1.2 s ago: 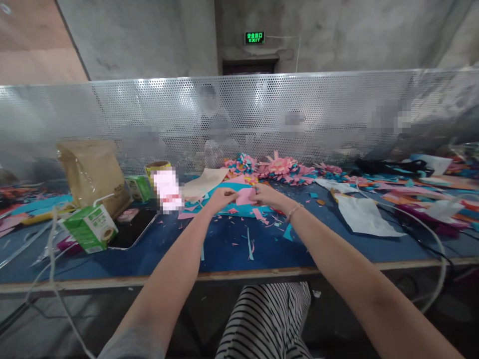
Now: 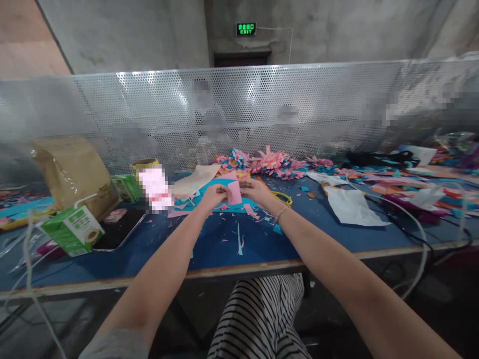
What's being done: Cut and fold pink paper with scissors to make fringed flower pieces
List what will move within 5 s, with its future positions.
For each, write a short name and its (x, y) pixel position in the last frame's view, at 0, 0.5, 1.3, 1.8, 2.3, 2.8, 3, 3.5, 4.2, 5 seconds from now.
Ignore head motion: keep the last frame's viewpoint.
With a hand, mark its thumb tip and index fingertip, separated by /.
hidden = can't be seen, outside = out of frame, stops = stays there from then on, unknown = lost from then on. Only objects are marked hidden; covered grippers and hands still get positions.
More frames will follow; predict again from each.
left hand: (233, 192)/(229, 192) (232, 180)/(239, 187) (236, 190)/(232, 192) (231, 185)/(232, 189) (238, 188)/(234, 195) (239, 190)/(238, 186) (241, 192)/(238, 186) (238, 191)/(237, 185) stops

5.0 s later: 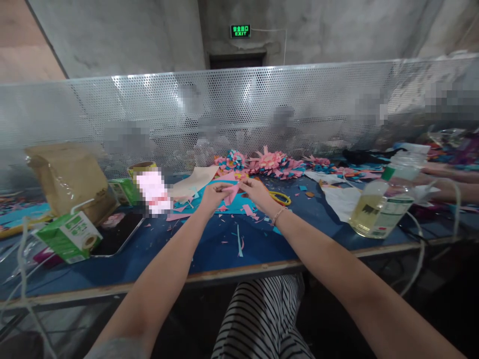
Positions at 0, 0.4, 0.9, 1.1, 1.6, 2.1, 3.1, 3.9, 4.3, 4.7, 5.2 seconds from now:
pink paper square: (231, 193) (232, 195) (231, 194) (231, 193) (228, 188) (234, 188) (230, 184) (223, 182) (222, 183) (221, 183) (215, 179)
red and yellow scissors: (278, 197) (278, 197) (278, 197) (278, 197) (278, 197) (278, 197) (278, 197) (266, 195) (266, 195) (265, 182) (248, 189)
left hand: (233, 191)/(233, 187) (235, 190)/(234, 189) (233, 189)/(232, 186) (233, 188)/(231, 186) (230, 186)/(229, 183) (238, 193)/(236, 185) (230, 185)/(224, 186) (226, 185)/(222, 186) (223, 188)/(220, 188) (223, 187)/(219, 188) (220, 179)/(218, 183)
right hand: (238, 184)/(240, 186) (236, 186)/(240, 189) (232, 195)/(236, 194) (233, 197)/(235, 195) (233, 204)/(234, 196) (237, 186)/(242, 188) (233, 196)/(240, 196) (264, 200)/(268, 194) (266, 199)/(271, 198) (265, 188)/(273, 183) (241, 193)/(247, 191)

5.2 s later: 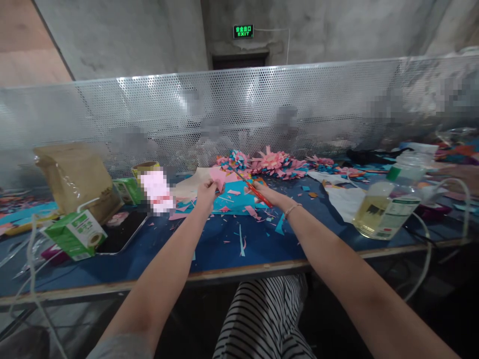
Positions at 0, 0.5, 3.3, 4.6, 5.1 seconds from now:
pink paper square: (218, 178) (223, 180) (226, 184) (228, 187) (233, 191)
red and yellow scissors: (251, 188) (247, 193) hidden (250, 192) (257, 206)
left hand: (223, 178)/(220, 183) (227, 179)/(224, 185) (230, 181)/(227, 186) (233, 184)/(231, 187) (235, 190)/(226, 190)

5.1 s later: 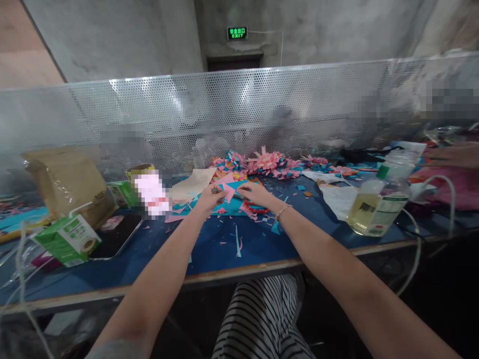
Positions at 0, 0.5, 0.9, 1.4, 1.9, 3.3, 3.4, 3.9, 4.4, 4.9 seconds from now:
pink paper square: (228, 192) (231, 194) (233, 194) (234, 194) (234, 191) (235, 193) (235, 193) (237, 193) stops
left hand: (230, 191)/(221, 191) (234, 188)/(231, 191) (232, 194)/(231, 190) (234, 196)/(232, 192) (229, 195)/(231, 191) (235, 196)/(232, 195) (235, 196)/(231, 196) (239, 197)/(233, 196) stops
right hand: (238, 192)/(237, 195) (234, 194)/(239, 197) (237, 193)/(239, 192) (236, 196)/(236, 191) (241, 190)/(236, 187) (236, 192)/(233, 184) (235, 192)/(233, 185) (235, 187)/(237, 191) stops

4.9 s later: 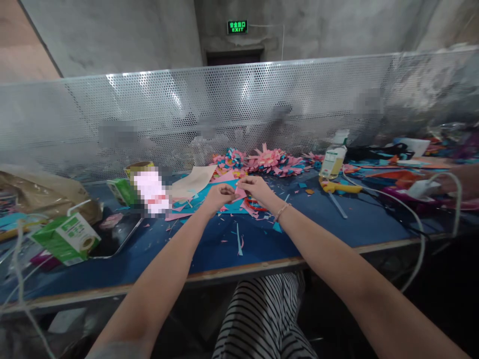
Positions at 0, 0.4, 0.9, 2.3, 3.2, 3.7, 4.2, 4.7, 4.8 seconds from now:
pink paper square: (239, 190) (241, 191) (242, 190) (243, 187) (239, 194) (240, 194) (249, 180) (228, 182) (225, 181)
left hand: (242, 197)/(235, 195) (243, 197)/(236, 194) (242, 194)/(238, 196) (240, 198)/(237, 200) (240, 189)/(235, 197) (240, 192)/(236, 196) (244, 197)/(240, 201) (229, 182)/(225, 188) (228, 182)/(224, 188)
right hand: (237, 184)/(238, 187) (239, 183)/(240, 186) (240, 181)/(241, 186) (243, 179)/(241, 181) (237, 185)/(237, 188) (237, 184)/(238, 188) (252, 171)/(250, 173) (238, 190)/(234, 188) (246, 189)/(244, 185)

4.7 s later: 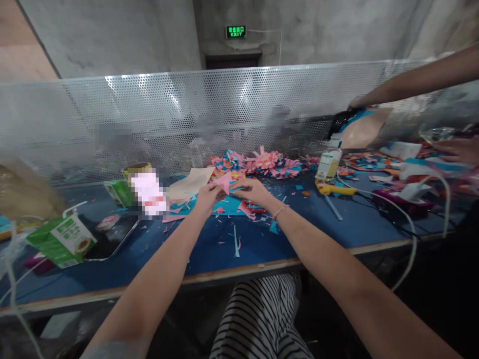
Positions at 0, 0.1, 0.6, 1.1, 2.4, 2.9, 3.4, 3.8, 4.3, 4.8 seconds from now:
pink paper square: (225, 183) (223, 183) (217, 186) (215, 182) (212, 183) (212, 182) (215, 183) (212, 183) (213, 181) (214, 178)
red and yellow scissors: (250, 204) (250, 204) (249, 200) (238, 195) stops
left hand: (227, 184)/(223, 190) (226, 184)/(222, 190) (224, 185)/(219, 185) (216, 179)/(212, 180) (216, 179)/(210, 179) (218, 179)/(212, 179) (221, 182)/(215, 181) (216, 181)/(211, 180) (217, 177)/(215, 182) (218, 177)/(217, 181)
right hand: (236, 192)/(232, 190) (243, 191)/(242, 187) (248, 201)/(253, 202) (230, 194)/(232, 197) (225, 197)/(230, 202) (226, 197)/(231, 201) (227, 197)/(237, 201) (228, 195)/(242, 199) (230, 196)/(235, 202) (230, 195)/(237, 203)

